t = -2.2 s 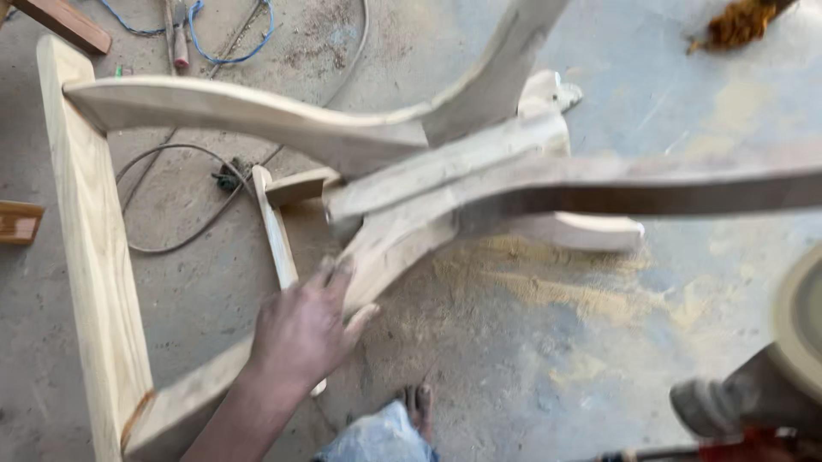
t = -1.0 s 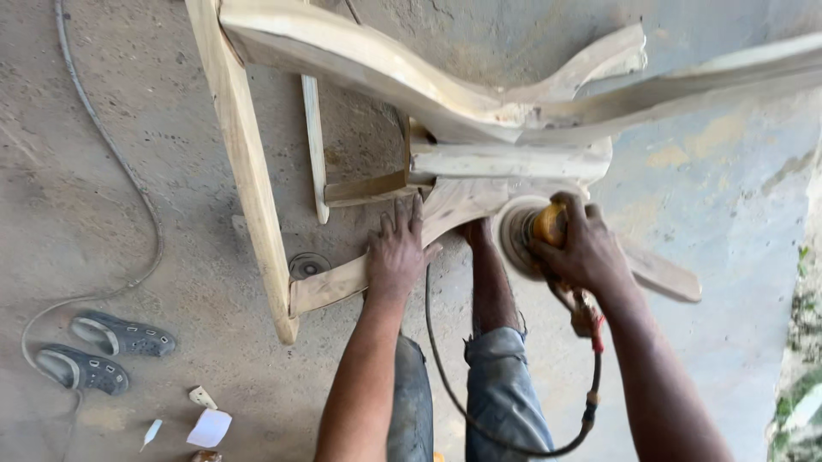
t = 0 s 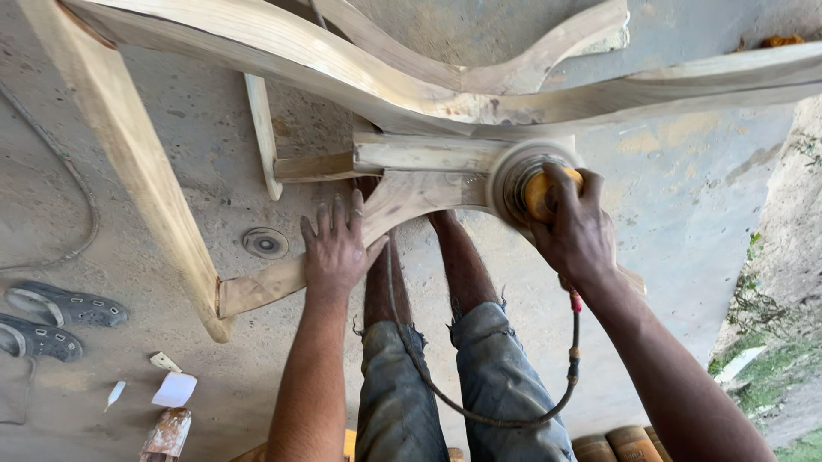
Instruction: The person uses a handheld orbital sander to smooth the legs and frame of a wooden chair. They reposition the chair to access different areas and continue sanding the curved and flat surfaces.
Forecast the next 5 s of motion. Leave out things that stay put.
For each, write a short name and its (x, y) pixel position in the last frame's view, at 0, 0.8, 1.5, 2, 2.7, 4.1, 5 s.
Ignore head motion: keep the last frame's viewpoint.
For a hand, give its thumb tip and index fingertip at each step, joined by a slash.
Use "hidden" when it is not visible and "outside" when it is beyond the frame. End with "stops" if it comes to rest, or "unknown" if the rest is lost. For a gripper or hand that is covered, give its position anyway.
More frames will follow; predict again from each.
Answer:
yellow orbital sander: (539, 190) (507, 188) (412, 181) (526, 188) (378, 180) (337, 192) (378, 183)
left hand: (388, 242)/(354, 193) (561, 250)/(480, 190) (449, 243)/(378, 196) (561, 246)/(489, 189) (417, 232)/(344, 191) (382, 241)/(300, 201) (415, 238)/(338, 196)
right hand: (532, 221)/(550, 166) (479, 212)/(508, 170) (393, 221)/(401, 176) (520, 237)/(532, 189) (359, 221)/(363, 171) (323, 224)/(319, 180) (362, 205)/(363, 163)

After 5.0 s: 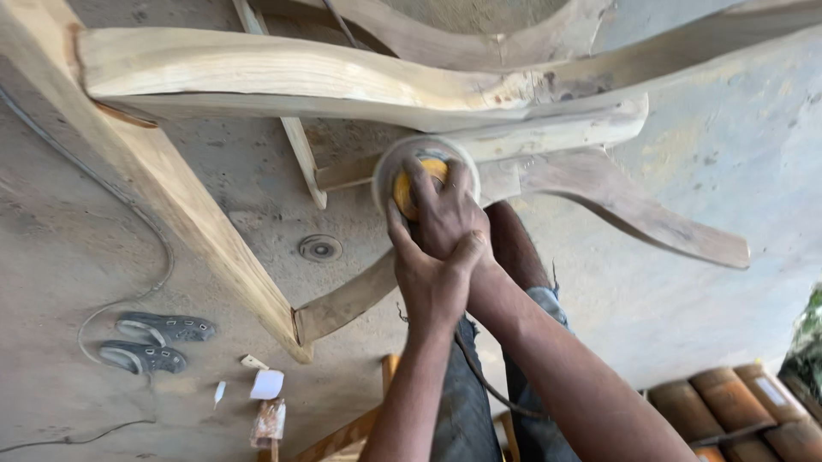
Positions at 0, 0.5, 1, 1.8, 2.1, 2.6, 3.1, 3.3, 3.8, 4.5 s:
yellow orbital sander: (424, 184) (470, 179) (528, 177) (471, 170) (607, 149) (508, 161) (446, 173) (553, 177) (455, 199) (512, 182)
left hand: (475, 240)/(386, 206) (531, 239)/(438, 204) (577, 257)/(487, 199) (525, 240)/(431, 194) (668, 222)/(562, 171) (583, 218)/(475, 188) (517, 227)/(416, 199) (621, 232)/(530, 177) (517, 247)/(428, 206) (566, 242)/(484, 191)
right hand: (410, 208)/(403, 163) (452, 201)/(466, 150) (500, 207)/(516, 161) (436, 213)/(446, 166) (572, 184)/(594, 142) (493, 188)/(500, 146) (438, 200)/(435, 158) (540, 195)/(552, 152) (444, 224)/(447, 178) (474, 209)/(505, 165)

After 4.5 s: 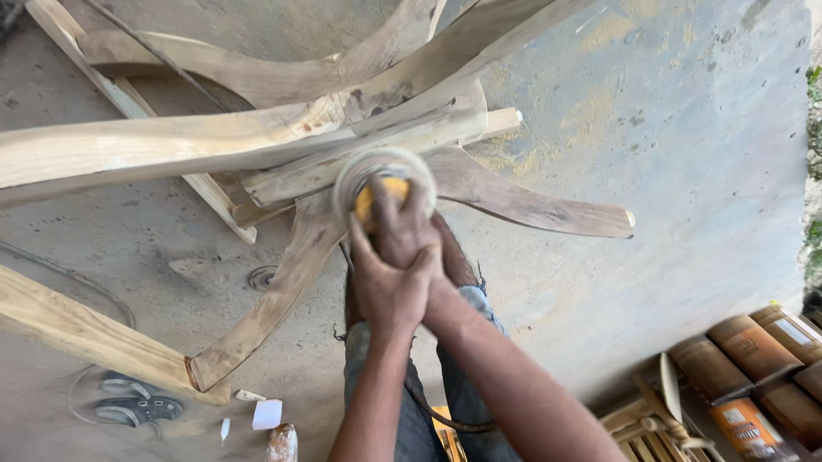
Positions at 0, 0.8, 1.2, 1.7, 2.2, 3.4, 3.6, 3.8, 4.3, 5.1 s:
yellow orbital sander: (383, 193) (396, 187) (420, 182) (455, 165) (449, 168) (338, 199) (348, 198) (455, 178) (396, 186) (381, 196)
left hand: (440, 243)/(353, 207) (452, 238)/(364, 209) (475, 233)/(384, 200) (511, 216)/(419, 180) (497, 228)/(414, 182) (396, 250)/(305, 223) (407, 247)/(316, 223) (513, 227)/(429, 175) (444, 211)/(373, 186) (424, 229)/(356, 200)
right hand: (358, 224)/(377, 175) (380, 214)/(390, 172) (387, 203)/(405, 157) (424, 183)/(441, 139) (415, 192)/(435, 150) (330, 228)/(324, 184) (343, 232)/(336, 189) (453, 192)/(450, 153) (393, 191)/(381, 157) (384, 186)/(382, 161)

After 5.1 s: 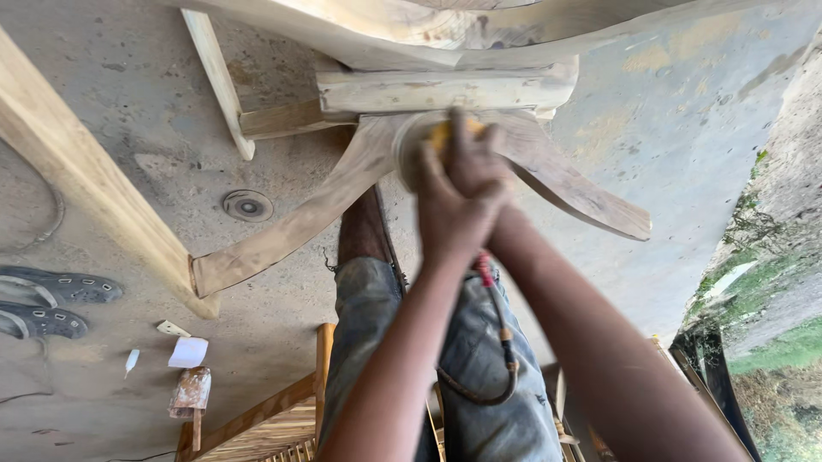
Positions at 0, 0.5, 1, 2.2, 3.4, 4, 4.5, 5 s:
yellow orbital sander: (443, 144) (487, 141) (405, 141) (406, 142) (439, 146) (429, 143) (548, 144) (537, 145)
left hand: (494, 186)/(418, 140) (547, 175)/(464, 137) (458, 168)/(376, 140) (454, 173)/(379, 149) (491, 175)/(411, 141) (475, 174)/(398, 150) (608, 178)/(532, 134) (605, 184)/(523, 150)
right hand: (447, 135)/(442, 111) (474, 144)/(466, 117) (408, 139)/(396, 113) (415, 139)/(408, 121) (429, 154)/(424, 110) unknown

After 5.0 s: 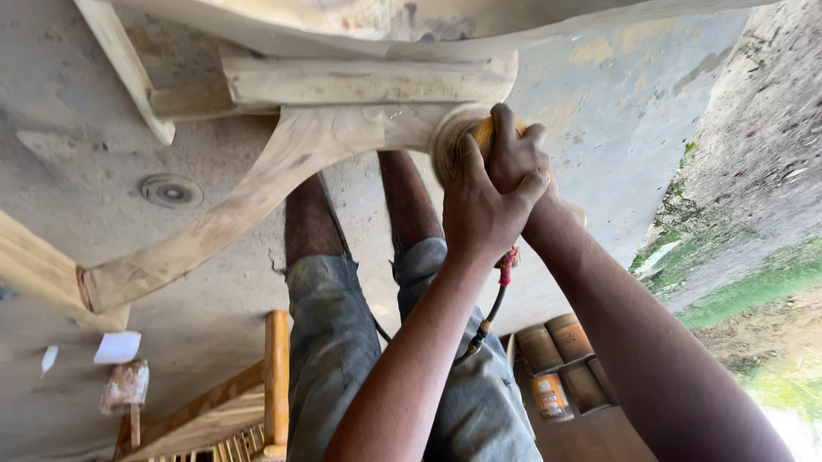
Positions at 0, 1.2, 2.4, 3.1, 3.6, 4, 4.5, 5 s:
yellow orbital sander: (478, 139) (321, 132) (376, 131) (385, 132) (482, 138) (318, 138) (487, 135) (367, 138)
left hand: (542, 183)/(465, 143) (367, 154)/(296, 132) (429, 143)/(359, 92) (428, 148)/(368, 101) (534, 152)/(487, 103) (345, 156)/(309, 114) (525, 153)/(498, 123) (390, 147)/(355, 114)

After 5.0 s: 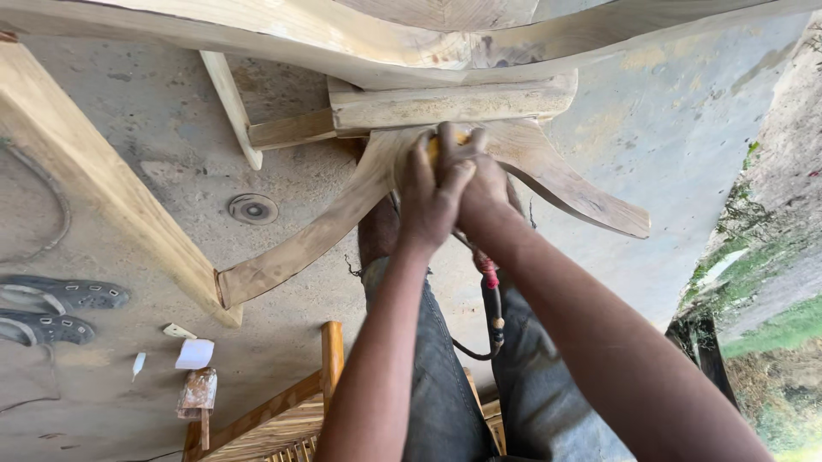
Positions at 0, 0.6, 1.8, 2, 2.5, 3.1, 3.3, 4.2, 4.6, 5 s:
yellow orbital sander: (437, 154) (473, 149) (418, 149) (398, 152) (397, 158) (523, 157) (361, 166) (403, 160) (387, 166) (393, 163)
left hand: (462, 160)/(426, 133) (512, 152)/(477, 129) (452, 146)/(416, 120) (417, 153)/(388, 128) (417, 164)/(388, 136) (558, 151)/(532, 129) (383, 186)/(359, 152) (447, 159)/(394, 138) (430, 181)/(372, 152) (441, 171)/(379, 140)
right hand: (437, 173)/(420, 132) (472, 179)/(455, 119) (431, 178)/(407, 134) (407, 195)/(379, 146) (410, 202)/(372, 154) (521, 174)/(517, 143) (369, 202)/(357, 172) (423, 175)/(404, 145) (406, 178)/(386, 150) (411, 165)/(390, 136)

